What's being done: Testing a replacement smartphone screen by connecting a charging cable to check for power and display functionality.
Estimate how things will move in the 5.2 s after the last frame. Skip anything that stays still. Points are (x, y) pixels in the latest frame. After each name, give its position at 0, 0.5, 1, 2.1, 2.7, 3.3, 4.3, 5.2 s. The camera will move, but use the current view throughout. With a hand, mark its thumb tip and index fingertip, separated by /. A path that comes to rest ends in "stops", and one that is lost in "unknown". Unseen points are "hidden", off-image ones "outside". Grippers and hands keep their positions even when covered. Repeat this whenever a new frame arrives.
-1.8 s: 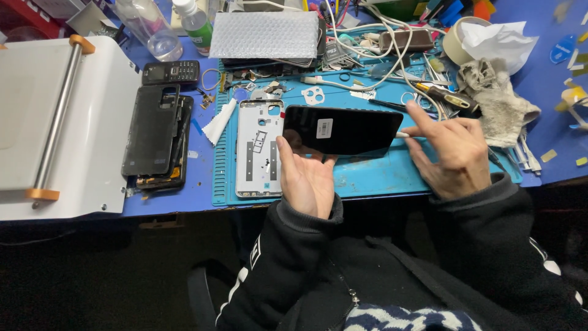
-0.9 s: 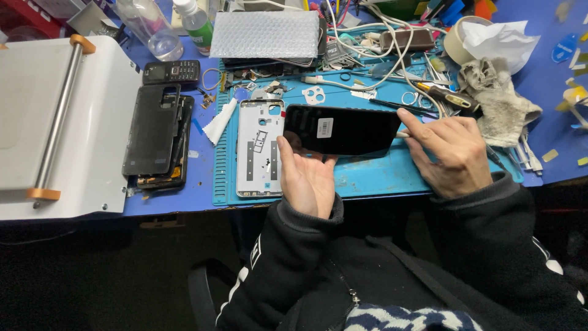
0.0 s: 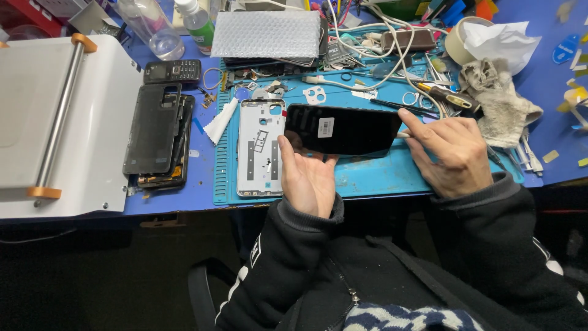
left hand: (279, 139)/(302, 116) (279, 139)/(302, 117) (278, 138)/(302, 114) (279, 138)/(303, 114) (279, 138)/(303, 116) (278, 138)/(302, 115) (279, 138)/(303, 115) (281, 148)/(293, 132)
right hand: (408, 142)/(403, 113) (408, 142)/(402, 113) (408, 142)/(402, 113) (407, 143)/(401, 113) (407, 141)/(402, 113) (406, 140)/(401, 112) (406, 143)/(400, 113) (385, 166)/(399, 111)

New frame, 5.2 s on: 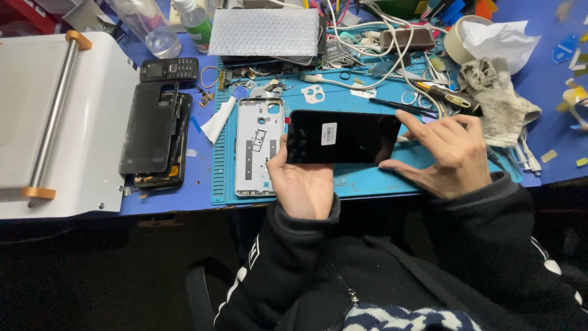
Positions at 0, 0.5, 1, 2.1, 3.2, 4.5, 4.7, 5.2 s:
black smartphone with white sticker: (343, 138) (339, 145) (346, 146) (350, 147) (348, 146) (353, 147) stops
left hand: (281, 148)/(293, 133) (312, 142)/(299, 123) (322, 144)/(303, 140) (335, 147)/(317, 121) (336, 146)/(305, 115) (340, 148)/(319, 128) stops
right hand: (385, 167)/(400, 112) (386, 165)/(396, 113) (408, 147)/(409, 135) (409, 147)/(412, 137) (414, 145)/(416, 134) (429, 151)/(408, 138) stops

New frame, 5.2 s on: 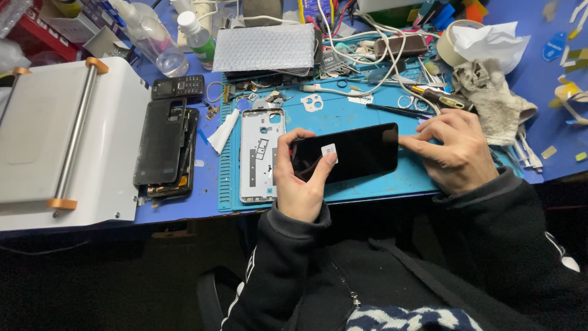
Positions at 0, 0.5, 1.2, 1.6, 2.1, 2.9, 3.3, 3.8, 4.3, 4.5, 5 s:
right hand: (421, 152)/(401, 141) (420, 155)/(401, 143) (414, 156)/(401, 142) (415, 156)/(401, 143) (417, 157)/(400, 145) (415, 158)/(398, 146) (414, 157)/(400, 145) (413, 156)/(400, 145) (405, 159)/(403, 143) (407, 154)/(410, 143) (411, 150)/(410, 141)

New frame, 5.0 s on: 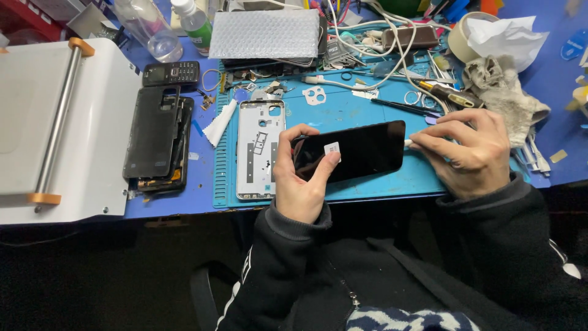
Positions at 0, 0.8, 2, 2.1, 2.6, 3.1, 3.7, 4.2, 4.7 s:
black smartphone with white sticker: (349, 152) (349, 154) (335, 142) (335, 141) (340, 137) (340, 143) stops
white charging cable: (409, 143) (408, 145) (397, 119) (398, 119) (410, 115) (409, 124) stops
left hand: (336, 155)/(315, 134) (337, 157)/(316, 135) (323, 150)/(295, 138) (322, 149)/(295, 135) (321, 145)/(294, 131) (322, 150)/(297, 133) stops
right hand: (418, 147)/(419, 138) (416, 152)/(416, 142) (411, 132)/(406, 111) (409, 128)/(404, 109) (425, 113)/(423, 101) (424, 124)/(421, 112) stops

